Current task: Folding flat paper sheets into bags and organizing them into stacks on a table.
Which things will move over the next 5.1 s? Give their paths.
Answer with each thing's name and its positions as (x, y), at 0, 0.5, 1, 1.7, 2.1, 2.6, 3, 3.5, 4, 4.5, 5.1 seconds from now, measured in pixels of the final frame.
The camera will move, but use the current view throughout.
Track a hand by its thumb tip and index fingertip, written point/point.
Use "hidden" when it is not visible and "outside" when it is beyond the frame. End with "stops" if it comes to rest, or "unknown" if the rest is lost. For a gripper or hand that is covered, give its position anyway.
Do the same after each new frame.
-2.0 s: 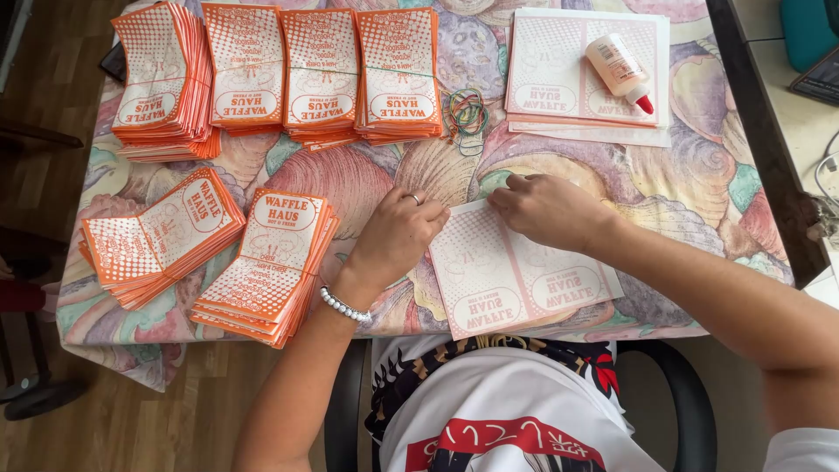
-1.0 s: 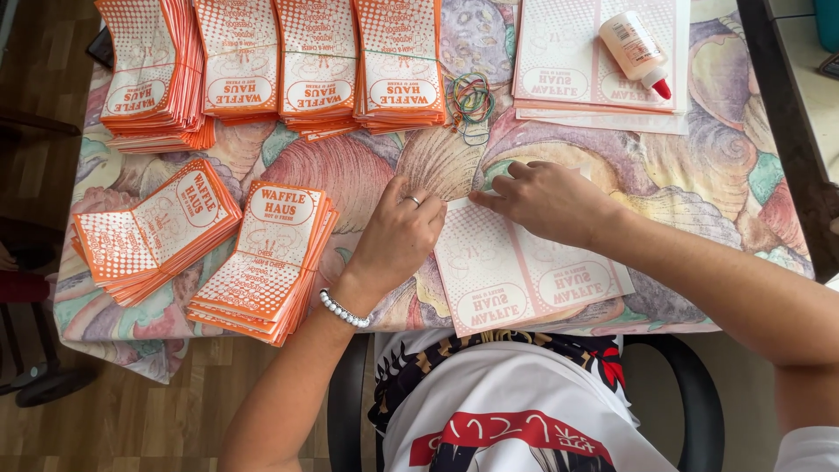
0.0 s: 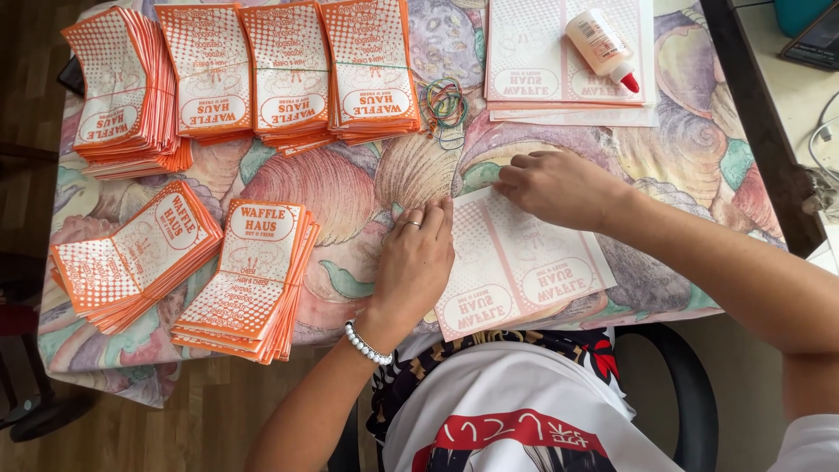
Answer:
orange-printed Waffle Haus paper sheet: (506, 257) (505, 253) (503, 253) (504, 252) (508, 250) (520, 258) (510, 260) (481, 264) stops
left hand: (448, 237)/(448, 200) (458, 236)/(469, 192) (456, 228)/(479, 193) (457, 226)/(483, 193) (468, 216)/(479, 198) (496, 194)/(489, 189) (449, 230)/(442, 233) (413, 236)/(408, 210) (415, 236)/(404, 204) (416, 237)/(407, 202) (416, 238)/(408, 195)
right hand: (513, 187)/(514, 189) (545, 184)/(545, 181) (549, 180)/(554, 184) (576, 177)/(550, 175) (582, 175)/(559, 170) (571, 160)/(551, 146) (472, 166)/(469, 158) (417, 195)/(411, 186) (424, 213)/(421, 211) (444, 205)/(449, 207) (446, 201)/(448, 203)

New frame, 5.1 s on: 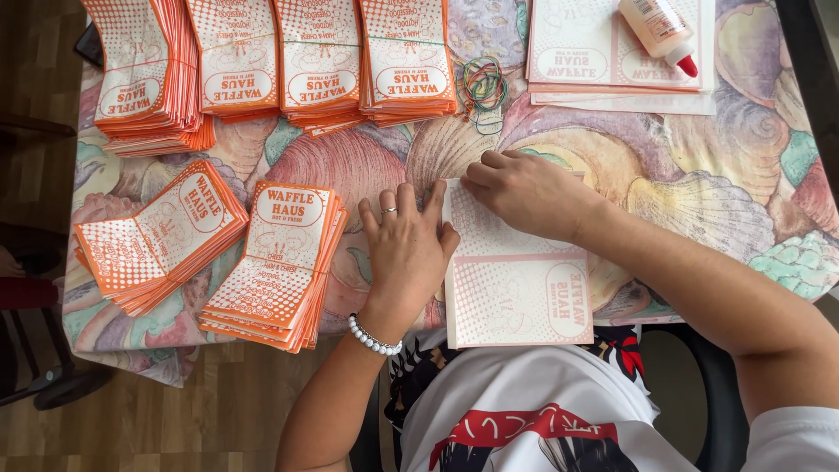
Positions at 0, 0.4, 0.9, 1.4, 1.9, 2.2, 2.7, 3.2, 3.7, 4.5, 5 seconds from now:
orange-printed Waffle Haus paper sheet: (516, 258) (517, 258) (517, 257) (517, 256) (518, 256) (517, 255) (518, 255) (518, 258) (557, 253) (567, 218) (536, 279)
left hand: (447, 226)/(439, 180) (443, 217)/(439, 186) (472, 215)/(488, 172) (481, 217)/(500, 177) (491, 215)/(509, 176) (493, 217)/(511, 174) (496, 217)/(516, 176) (492, 185)/(493, 164) (522, 192)/(512, 176) (484, 233)/(481, 218) (473, 220)/(481, 222)
right hand: (481, 188)/(482, 190) (503, 184)/(503, 185) (531, 183)/(529, 183) (552, 179)/(554, 181) (565, 182)/(550, 179) (576, 179)/(582, 186) (574, 185)/(540, 178) (610, 173)/(585, 167) (573, 244)/(594, 177) (594, 207)/(621, 175) (598, 239)/(552, 128)

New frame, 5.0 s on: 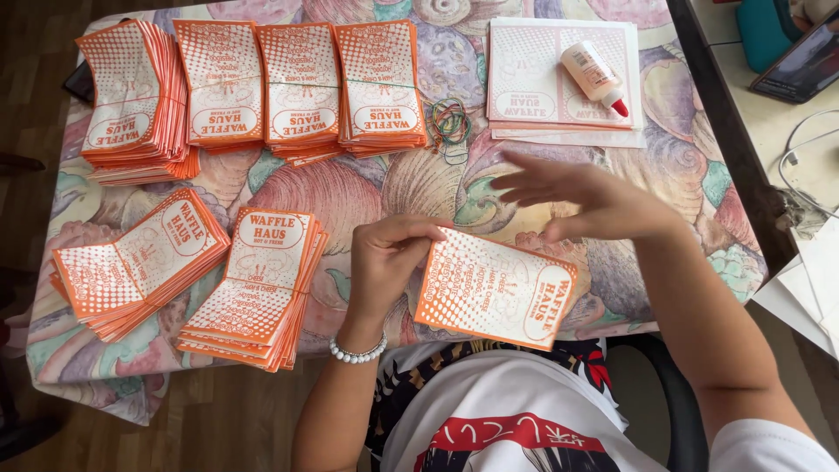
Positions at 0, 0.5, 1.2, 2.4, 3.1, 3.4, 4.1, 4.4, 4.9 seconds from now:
orange-printed Waffle Haus paper sheet: (496, 287) (467, 227) (442, 254) (424, 246) (421, 261) (465, 240) (450, 218) stops
left hand: (439, 236)/(445, 237) (419, 241)/(401, 202) (416, 243)/(401, 231) (394, 231)/(381, 233) (383, 227)/(372, 235) (407, 214)/(398, 217) (399, 252)/(389, 263) (405, 251)/(400, 235) (425, 263)/(420, 236)
right hand: (544, 247)/(501, 155) (503, 225)/(507, 146) (481, 233)/(492, 222) (459, 235)/(461, 228) (466, 217)/(463, 182) (466, 176)/(454, 112) (435, 258)/(443, 257) (451, 260)/(457, 261) (466, 253)/(458, 253)

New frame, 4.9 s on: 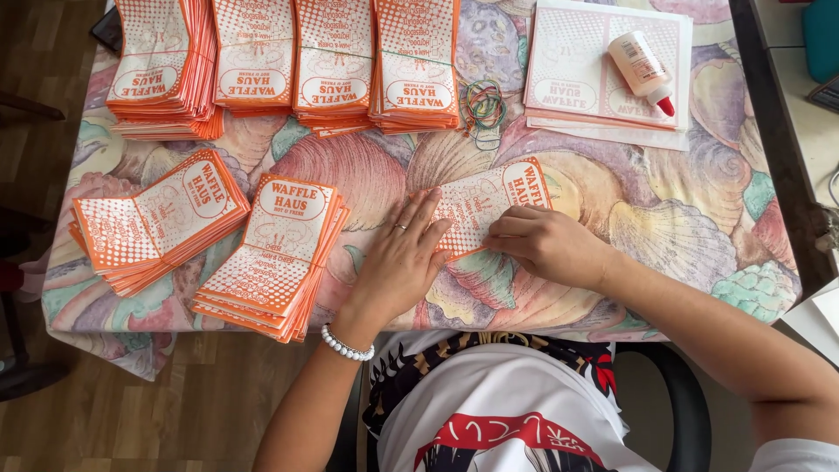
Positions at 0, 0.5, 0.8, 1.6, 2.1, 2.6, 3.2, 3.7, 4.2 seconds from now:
orange-printed Waffle Haus paper sheet: (484, 210) (484, 208) (481, 208) (484, 207) (478, 215) (289, 236) (270, 240) stops
left hand: (452, 252)/(448, 224) (451, 252)/(448, 226) (453, 254)/(449, 225) (454, 255)/(449, 222) (450, 214)/(436, 189) (246, 255)/(225, 238) (209, 262)/(193, 241) (519, 168)/(521, 145) (563, 104)/(560, 114)
right hand: (495, 246)/(486, 246) (497, 247)/(493, 246) (476, 234)/(467, 226) (536, 179)/(533, 154) (511, 240)/(505, 219) (590, 143)/(588, 112) (585, 126)/(577, 117) (607, 89)/(603, 66) (603, 100)/(611, 52)

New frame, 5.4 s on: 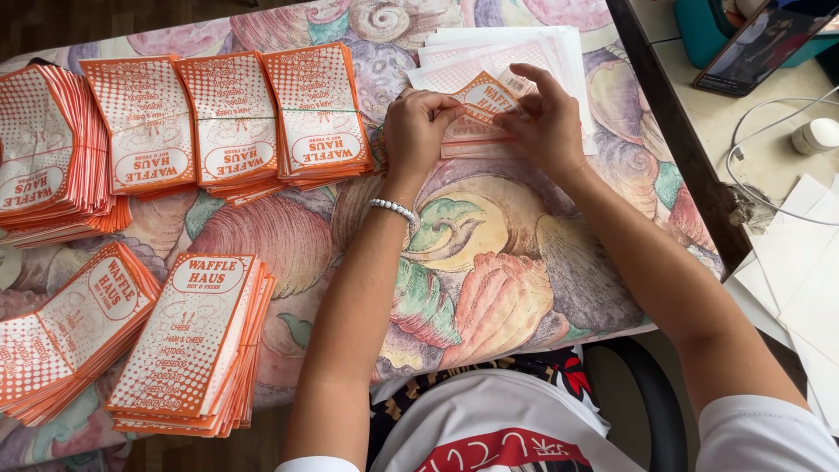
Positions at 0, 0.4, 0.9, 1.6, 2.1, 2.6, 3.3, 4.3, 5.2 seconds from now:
orange-printed Waffle Haus paper sheet: (488, 89) (485, 87) (487, 88) (467, 124) (470, 148) (440, 194) (439, 216) stops
glue bottle with red cap: (534, 101) (534, 101) (534, 101) (534, 101) (514, 106) (524, 97) stops
left hand: (464, 109)/(458, 109) (464, 102)/(456, 108) (467, 107)/(448, 81) (426, 85)/(420, 107) (433, 123)/(418, 100) (380, 191)/(354, 173) (351, 231)/(345, 220) (334, 235)/(354, 228) (334, 239)/(349, 224)
right hand: (495, 120)/(512, 72) (489, 124)/(489, 120) (486, 125)/(487, 120) (487, 213)/(478, 190) (506, 131)/(527, 116) (473, 178)/(497, 149) (508, 205)/(537, 150) (497, 213)/(530, 157) (492, 208)/(530, 151)

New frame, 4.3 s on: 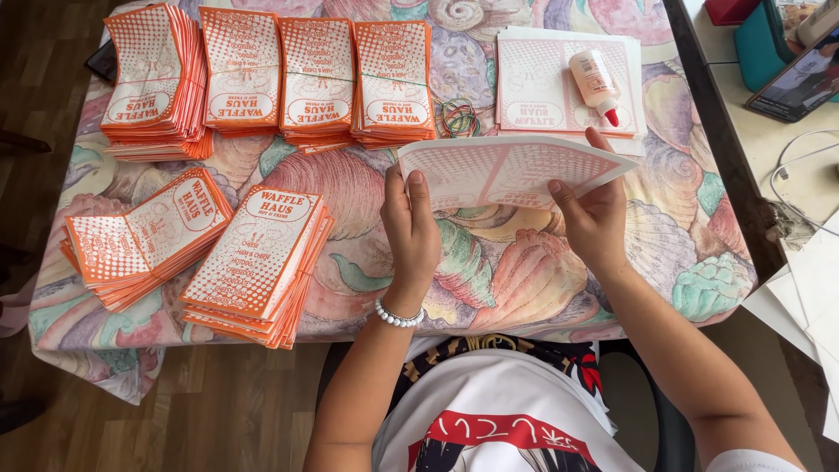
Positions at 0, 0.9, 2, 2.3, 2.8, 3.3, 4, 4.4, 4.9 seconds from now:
orange-printed Waffle Haus paper sheet: (501, 174) (502, 171) (506, 253) (500, 257) (508, 256) (509, 246) (506, 192) (515, 223) (500, 239)
left hand: (409, 174)/(424, 173) (415, 170)/(426, 164) (421, 217)/(394, 177) (418, 211)/(430, 200) (425, 211)/(433, 206) (444, 209)/(410, 180) (415, 207)/(421, 193) (420, 221)/(428, 236) (420, 232)/(430, 247)
right hand: (552, 182)/(593, 133) (549, 177)/(595, 126) (492, 182)/(492, 176) (479, 189)/(478, 190) (482, 192)/(483, 193) (496, 181)/(497, 178) (557, 197)/(601, 135) (577, 208)/(619, 140) (506, 186)/(506, 162)

